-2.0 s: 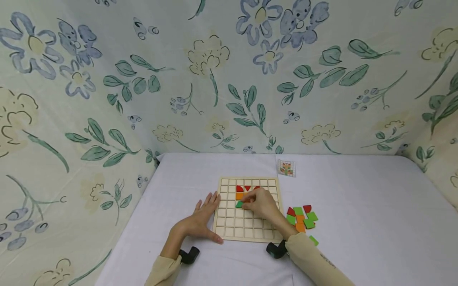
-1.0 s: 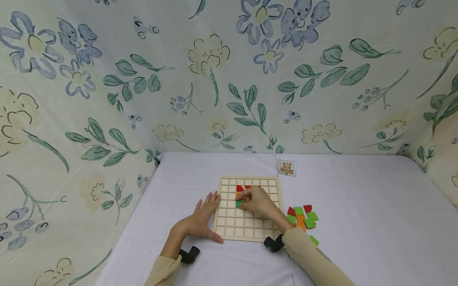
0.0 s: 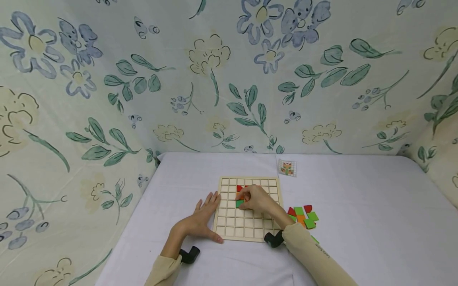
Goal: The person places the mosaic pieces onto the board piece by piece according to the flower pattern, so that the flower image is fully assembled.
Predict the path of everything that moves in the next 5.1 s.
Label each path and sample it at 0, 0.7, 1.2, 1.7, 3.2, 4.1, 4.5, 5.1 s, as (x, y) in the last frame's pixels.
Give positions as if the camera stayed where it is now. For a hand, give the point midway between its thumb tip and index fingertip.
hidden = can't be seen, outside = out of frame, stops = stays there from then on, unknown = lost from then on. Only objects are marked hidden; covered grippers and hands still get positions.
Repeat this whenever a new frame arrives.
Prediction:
light green square tile: (298, 211) (298, 211) (298, 211) (298, 211) hidden (299, 210) (299, 208) (299, 201)
right hand: (241, 205) (242, 206) (244, 206) (246, 207) (265, 198) (306, 211) (305, 208) (305, 202)

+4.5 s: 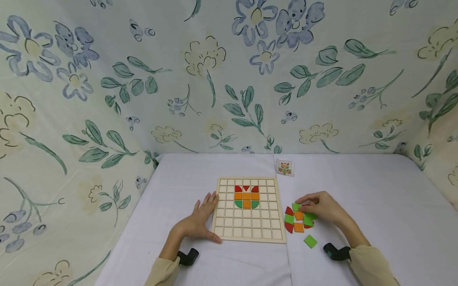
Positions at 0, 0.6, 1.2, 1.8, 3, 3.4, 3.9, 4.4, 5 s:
light green square tile: (296, 207) (296, 201) (298, 199) (290, 197) (249, 213) stops
right hand: (302, 208) (303, 201) (303, 201) (293, 200) (253, 215) (253, 214) (250, 215) (271, 207) (312, 207)

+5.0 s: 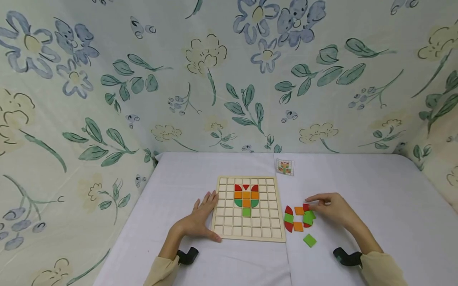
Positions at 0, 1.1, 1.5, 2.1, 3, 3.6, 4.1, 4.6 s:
red quarter-circle tile: (306, 207) (300, 203) (298, 201) (295, 201) (295, 200) (294, 201) (294, 200) (289, 196)
right hand: (311, 206) (306, 203) (304, 205) (300, 204) (301, 204) (298, 201) (299, 204) (294, 198)

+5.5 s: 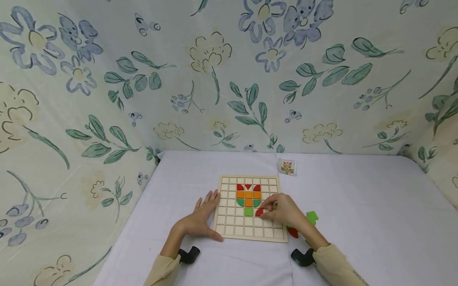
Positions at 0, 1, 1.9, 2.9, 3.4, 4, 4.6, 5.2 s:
light green square tile: (311, 219) (311, 219) (311, 219) (311, 219) (311, 218) (305, 212) (305, 211) (303, 203)
right hand: (264, 214) (263, 213) (263, 214) (311, 211) (315, 219) (310, 216) (310, 214) (308, 206)

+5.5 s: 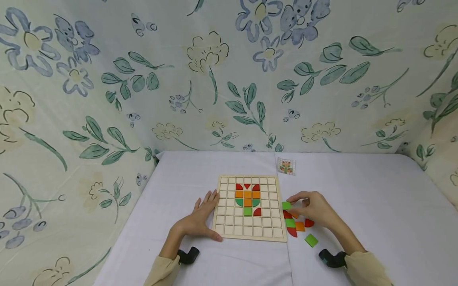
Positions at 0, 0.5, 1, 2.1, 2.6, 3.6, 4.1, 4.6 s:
light green square tile: (287, 206) (267, 211) stops
red quarter-circle tile: (309, 223) (309, 223) (309, 223) (309, 223) (309, 223) (308, 222) (308, 221) (308, 214)
right hand: (292, 208) (273, 214) (272, 215) (278, 208) (306, 211) (310, 224) (311, 223) (312, 217)

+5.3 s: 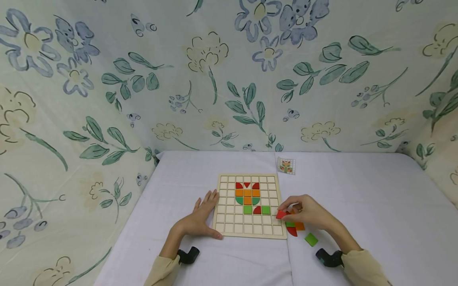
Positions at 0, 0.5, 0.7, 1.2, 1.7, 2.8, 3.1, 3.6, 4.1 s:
red quarter-circle tile: (281, 214) (268, 219) stops
right hand: (284, 216) (271, 221) (271, 221) (271, 220) (270, 220) (301, 215) (299, 214) stops

